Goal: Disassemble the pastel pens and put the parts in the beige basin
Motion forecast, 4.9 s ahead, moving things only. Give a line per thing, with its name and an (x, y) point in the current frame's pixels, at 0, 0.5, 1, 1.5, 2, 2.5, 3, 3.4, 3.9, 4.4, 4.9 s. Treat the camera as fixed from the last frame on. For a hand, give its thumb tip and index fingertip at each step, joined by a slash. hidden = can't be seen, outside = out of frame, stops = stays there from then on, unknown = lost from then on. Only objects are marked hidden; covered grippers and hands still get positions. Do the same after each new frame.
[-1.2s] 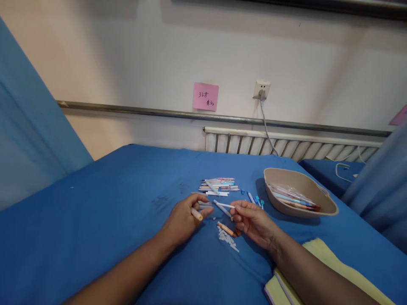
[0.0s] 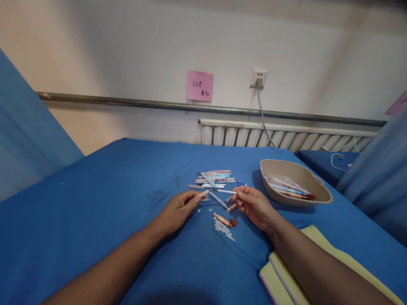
white pen refill: (226, 191) (226, 193) (224, 194) (220, 206) (220, 199) (206, 185) (212, 193) (217, 197) hidden hidden hidden
pale peach pen grip section: (202, 196) (203, 200) (205, 204) (207, 208) (211, 205) (201, 198) (205, 200) (206, 203) (203, 209) (205, 212) (211, 209)
orange pen barrel: (222, 219) (222, 219) (222, 219) (222, 219) (222, 219) (223, 217) (226, 202) (233, 193) (222, 204) (225, 207) (229, 205)
right hand: (238, 192)/(235, 192) (237, 193)/(234, 193) (236, 192)/(234, 193) (228, 203)/(221, 202) (238, 191)/(232, 191) (226, 219)/(225, 217) (230, 206)/(227, 204) (240, 187)/(235, 195) (230, 200)/(227, 205) (226, 208)/(222, 210) (226, 208)/(223, 209)

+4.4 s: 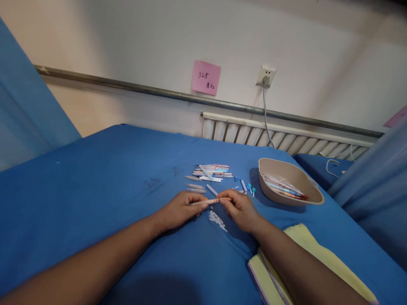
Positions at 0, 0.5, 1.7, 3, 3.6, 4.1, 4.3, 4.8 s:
pale peach pen grip section: (200, 202) (206, 200) (200, 205) (201, 197) (204, 199) (207, 199) stops
orange pen barrel: (220, 200) (224, 198) (218, 202) (213, 191) (217, 194) (219, 196) stops
turquoise pen topper: (254, 190) (254, 190) (254, 190) (247, 190) (238, 184) (235, 185) (237, 184) (232, 186)
left hand: (210, 205)/(208, 214) (208, 194)/(206, 206) (209, 210)/(210, 213) (209, 201)/(208, 202) (209, 202)/(209, 205) (210, 203)/(212, 206) (211, 204)/(213, 207) (212, 204)/(213, 211)
right hand: (221, 200)/(216, 202) (220, 200)/(217, 201) (216, 205)/(213, 202) (252, 197)/(248, 192) (235, 186)/(237, 182) (231, 188)/(234, 183) (232, 187)/(236, 183) (236, 185)/(232, 184)

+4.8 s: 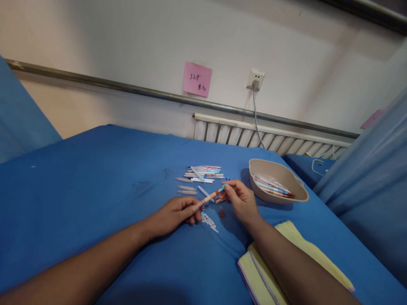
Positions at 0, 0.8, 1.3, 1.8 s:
pale peach pen grip section: (200, 203) (199, 208) (211, 184) (272, 169)
orange pen barrel: (212, 196) (212, 201) (221, 180) (286, 170)
turquoise pen topper: (223, 188) (223, 195) (238, 173) (301, 172)
left hand: (203, 206)/(204, 213) (204, 211)/(204, 216) (217, 187)/(218, 188) (274, 171)/(271, 172)
right hand: (226, 187)/(223, 186) (226, 187)/(223, 203) (236, 173)/(226, 192) (218, 189)/(211, 190)

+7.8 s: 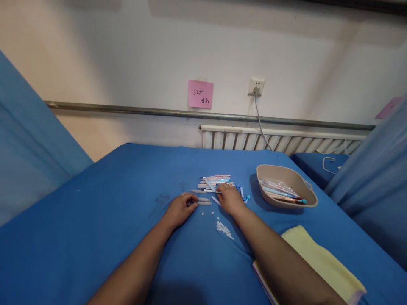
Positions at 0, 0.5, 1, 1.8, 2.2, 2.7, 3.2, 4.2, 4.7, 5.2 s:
translucent grey pen grip section: (198, 192) (196, 194) (196, 195) (201, 201) (200, 199) (202, 197) (202, 197) (194, 193) stops
white pen refill with dark tip: (211, 191) (211, 193) (214, 194) (215, 192) (222, 196) (221, 199) (219, 202) (214, 207) (204, 221) (204, 221)
left hand: (198, 205)/(199, 202) (198, 208)/(199, 206) (198, 207)/(199, 205) (200, 204)/(203, 201) (199, 198)/(200, 198) (198, 196)/(198, 196) (198, 197)/(199, 198) (191, 192)/(189, 193) stops
right hand: (220, 195)/(216, 192) (220, 195)/(215, 194) (223, 189)/(222, 189) (228, 192)/(228, 193) (236, 194)/(236, 197) (235, 196)/(236, 198) (233, 197)/(235, 200) (226, 203)/(226, 207) (224, 200)/(222, 200) (210, 198)/(207, 194)

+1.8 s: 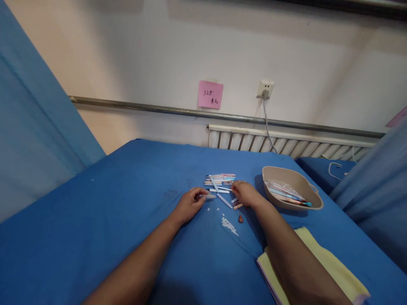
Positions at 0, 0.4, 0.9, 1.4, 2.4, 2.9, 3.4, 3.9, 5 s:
translucent grey pen grip section: (207, 196) (207, 194) (208, 192) (209, 193) (202, 188) stops
white pen refill with dark tip: (221, 188) (230, 191) (230, 193) (229, 195) (224, 199) (214, 211) stops
left hand: (207, 199)/(209, 196) (207, 193)/(207, 194) (205, 191)/(205, 192) (206, 192)/(205, 193) (199, 187)/(196, 188) stops
right hand: (234, 190)/(233, 191) (242, 191)/(242, 195) (241, 193)/(241, 196) (239, 194)/(240, 197) (232, 200)/(231, 203) (229, 197)/(227, 197) (216, 195)/(213, 191) (216, 201)/(212, 199) (223, 192)/(222, 191)

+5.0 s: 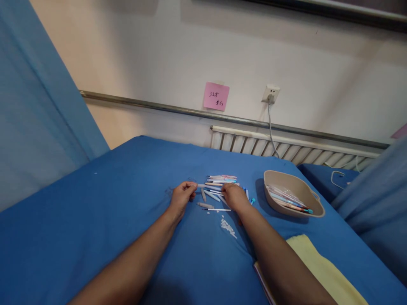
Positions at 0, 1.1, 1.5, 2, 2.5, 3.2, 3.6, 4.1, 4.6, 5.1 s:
translucent grey pen grip section: (200, 186) (196, 182) (194, 183) (188, 192) (188, 188) (189, 181) (188, 185) (187, 191) (186, 197) (180, 185)
white pen refill with dark tip: hidden hidden hidden (212, 187) (203, 189) (203, 191) (202, 192) (202, 193) (203, 187) (200, 193)
left hand: (198, 185)/(196, 186) (194, 181)/(192, 185) (192, 181)/(190, 184) (188, 187)/(187, 184) (193, 182)/(194, 182) (193, 179)/(195, 186) (196, 181)/(196, 188) (199, 184)/(196, 190) (192, 181)/(194, 181) (176, 179)/(178, 175)
right hand: (224, 193)/(223, 192) (219, 195)/(215, 195) (218, 194)/(215, 193) (218, 192)/(215, 190) (211, 196)/(207, 194) (213, 196)/(208, 194) (209, 197)/(205, 196) (205, 195)/(205, 197) (207, 191)/(207, 193) (205, 195)/(205, 198)

